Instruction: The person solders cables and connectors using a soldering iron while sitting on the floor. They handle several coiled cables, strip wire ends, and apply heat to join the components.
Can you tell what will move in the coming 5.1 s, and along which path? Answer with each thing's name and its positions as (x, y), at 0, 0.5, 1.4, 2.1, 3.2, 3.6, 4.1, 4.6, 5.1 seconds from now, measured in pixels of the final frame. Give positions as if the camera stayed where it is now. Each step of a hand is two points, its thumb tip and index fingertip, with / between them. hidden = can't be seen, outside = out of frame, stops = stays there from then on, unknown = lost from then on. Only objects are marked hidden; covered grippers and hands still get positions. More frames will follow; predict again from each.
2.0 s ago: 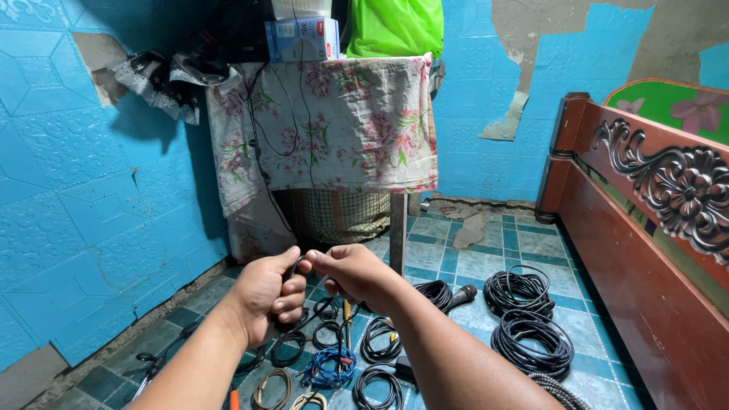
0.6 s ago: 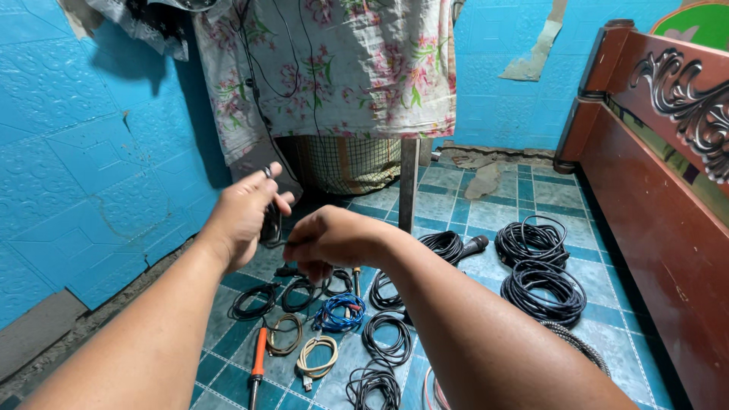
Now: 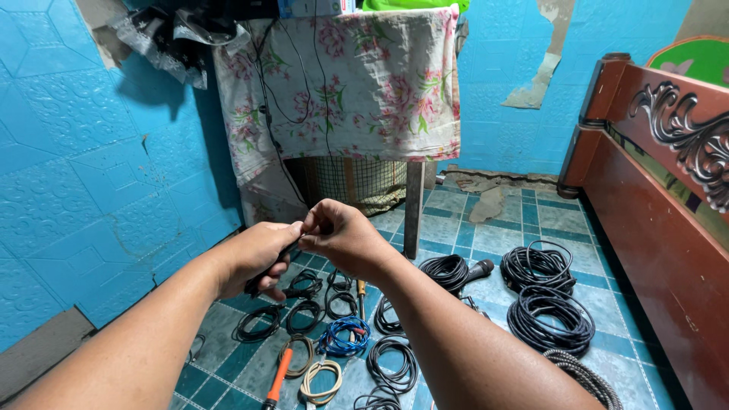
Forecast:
orange soldering iron with black cord: (280, 374) (312, 377) (302, 262) (333, 407) (323, 405) (286, 384) (353, 373) (372, 316) (347, 329)
left hand: (298, 224)/(297, 252) (284, 199)/(287, 242) (307, 232)/(307, 246) (310, 254)/(315, 246) (271, 184)/(295, 195) (210, 115)/(206, 117) (272, 200)/(272, 196) (302, 188)/(308, 217) (292, 153)/(305, 192)
right hand: (301, 243)/(309, 232) (293, 212)/(291, 242) (327, 207)/(323, 238) (321, 218)/(324, 248) (322, 234)/(318, 245) (288, 266)/(278, 263) (259, 226)/(256, 223) (302, 195)/(306, 183) (317, 162)/(305, 183)

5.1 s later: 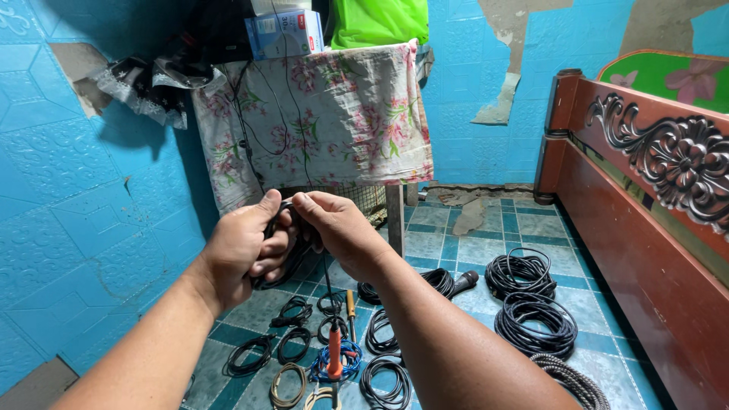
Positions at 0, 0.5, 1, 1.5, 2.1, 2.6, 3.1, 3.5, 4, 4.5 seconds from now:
orange soldering iron with black cord: (335, 353) (367, 338) (358, 365) (355, 345) (325, 310) (345, 313) (292, 276) (292, 264) (279, 268) (298, 262)
left hand: (271, 189)/(286, 224) (282, 204)/(291, 228) (270, 212)/(298, 233) (287, 204)/(289, 228) (198, 161)/(216, 160) (235, 183)/(229, 186) (265, 227)/(256, 227) (277, 242)/(273, 263) (272, 236)/(269, 280) (287, 253)/(270, 295)
right hand: (296, 195)/(286, 215) (295, 200)/(299, 221) (297, 219)/(294, 237) (306, 220)/(308, 245) (293, 245)/(286, 257) (290, 271)/(270, 267) (297, 288)/(280, 271) (286, 278)/(282, 260) stops

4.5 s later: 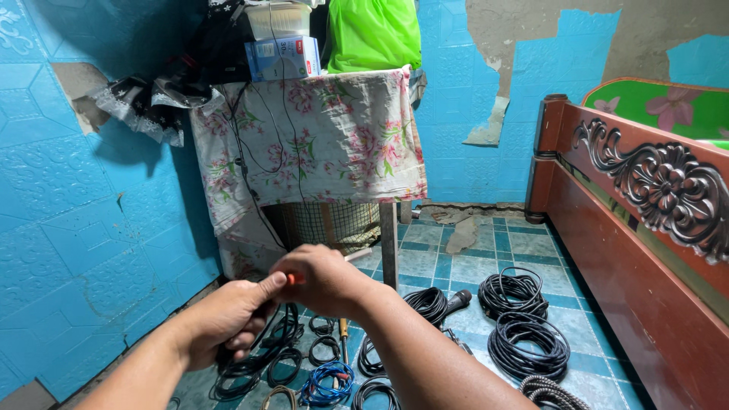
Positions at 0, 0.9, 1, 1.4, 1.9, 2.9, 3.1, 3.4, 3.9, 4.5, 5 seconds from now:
orange soldering iron with black cord: (292, 279) (261, 221) (269, 228) (281, 240) (291, 256) (243, 263) (249, 264) (233, 261) (232, 279) (247, 269) (248, 272)
left hand: (280, 270)/(262, 313) (255, 228)/(276, 254) (256, 235)/(280, 254) (261, 247)/(272, 280) (293, 277)/(307, 300) (272, 262)/(279, 269) (274, 263)/(280, 273) (263, 258)/(273, 267) (260, 262)/(270, 270) (265, 253)/(269, 285) (257, 250)/(271, 291)
right hand: (276, 298)/(273, 280) (276, 242)/(274, 258) (278, 239)/(276, 256) (303, 222)/(294, 234) (269, 262)/(278, 285) (299, 256)/(295, 263) (305, 266)/(300, 270) (302, 268)/(296, 260) (296, 274)/(290, 274) (282, 246)/(281, 273) (276, 250)/(270, 271)

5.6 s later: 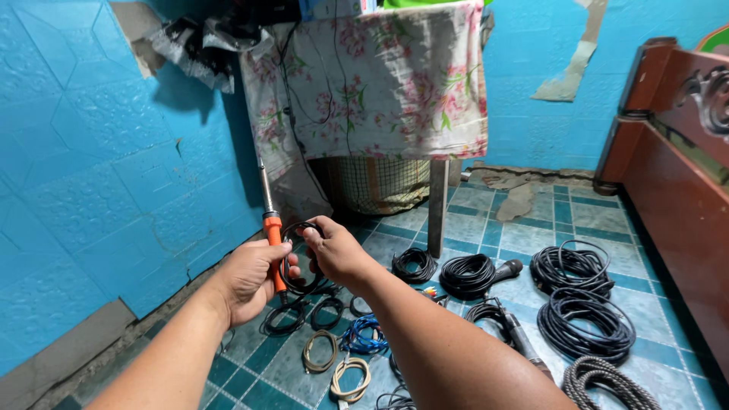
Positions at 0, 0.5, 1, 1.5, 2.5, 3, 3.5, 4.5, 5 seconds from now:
orange soldering iron with black cord: (276, 248) (253, 309) (262, 343) (267, 354) (271, 343) (270, 342) (268, 347) (267, 358) (267, 358)
black charger with thin cable: (228, 339) (228, 339) (228, 339) (228, 339) (228, 339) (228, 339) (228, 339) (220, 304) (212, 318)
left hand: (286, 242)/(291, 245) (270, 318)/(271, 312) (280, 356)/(271, 343) (282, 368)/(274, 359) (291, 367)/(279, 343) (289, 376)/(285, 355) (272, 381)/(265, 356) (229, 379)/(236, 365) (230, 385)/(231, 373)
right hand: (305, 231)/(300, 236) (285, 309)/(280, 294) (297, 348)/(291, 333) (299, 358)/(298, 333) (303, 351)/(296, 325) (312, 361)/(307, 361) (293, 352)/(287, 348) (263, 356)/(253, 340) (254, 351)/(247, 335)

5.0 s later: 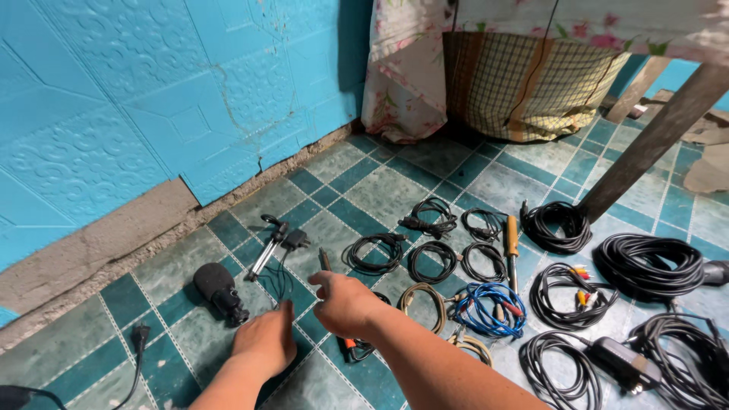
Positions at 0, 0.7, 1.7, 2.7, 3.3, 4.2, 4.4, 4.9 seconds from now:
black charger with thin cable: (281, 268) (269, 304) (232, 341) (491, 341) (560, 133) (531, 129) (526, 166) (713, 41)
small black and silver tripod: (269, 246) (256, 308) (304, 302) stops
left hand: (282, 328)/(284, 313) (241, 273)/(254, 260) (246, 252)/(263, 224) (437, 192)/(424, 174) (371, 192)/(373, 215) (378, 172)/(375, 185) (403, 164)/(402, 177) (424, 204)/(438, 214)
right hand: (321, 308)/(314, 281) (334, 279)/(324, 242) (288, 278)/(277, 223) (436, 170)/(410, 135) (593, 70)/(568, 31) (525, 131)/(494, 128) (494, 149)/(467, 144) (655, 86)/(637, 22)

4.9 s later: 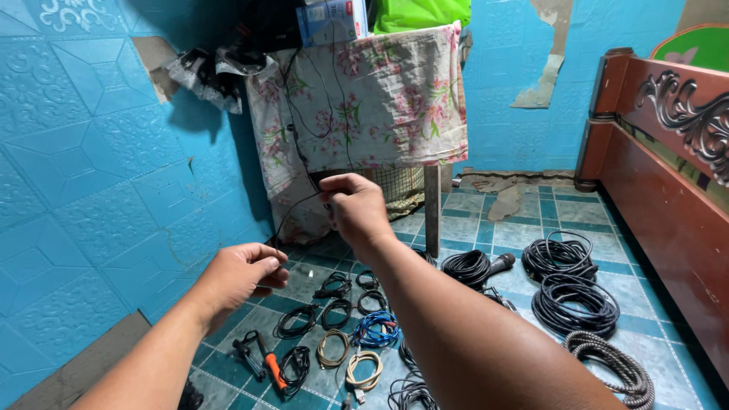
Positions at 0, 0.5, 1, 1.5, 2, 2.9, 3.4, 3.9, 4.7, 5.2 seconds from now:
black charger with thin cable: (305, 199) (293, 211) (296, 212) (276, 258) (297, 259) (309, 210) (370, 218) (412, 219) (449, 215) (456, 208)
left hand: (274, 260)/(285, 263) (281, 250)/(289, 246) (233, 191)/(255, 187) (264, 212)/(279, 219) (298, 244)/(305, 256) (292, 202)/(304, 210) (360, 215)/(374, 218) (407, 213)/(415, 222) (444, 199)/(445, 205) (456, 205)/(454, 203)
right hand: (333, 200)/(321, 184) (316, 210)/(309, 198) (315, 225)/(313, 229) (294, 263)/(279, 262) (305, 254)/(298, 238) (320, 199)/(307, 209) (373, 195)/(367, 199) (417, 211)/(416, 213) (453, 201)/(444, 204) (462, 201)/(456, 205)

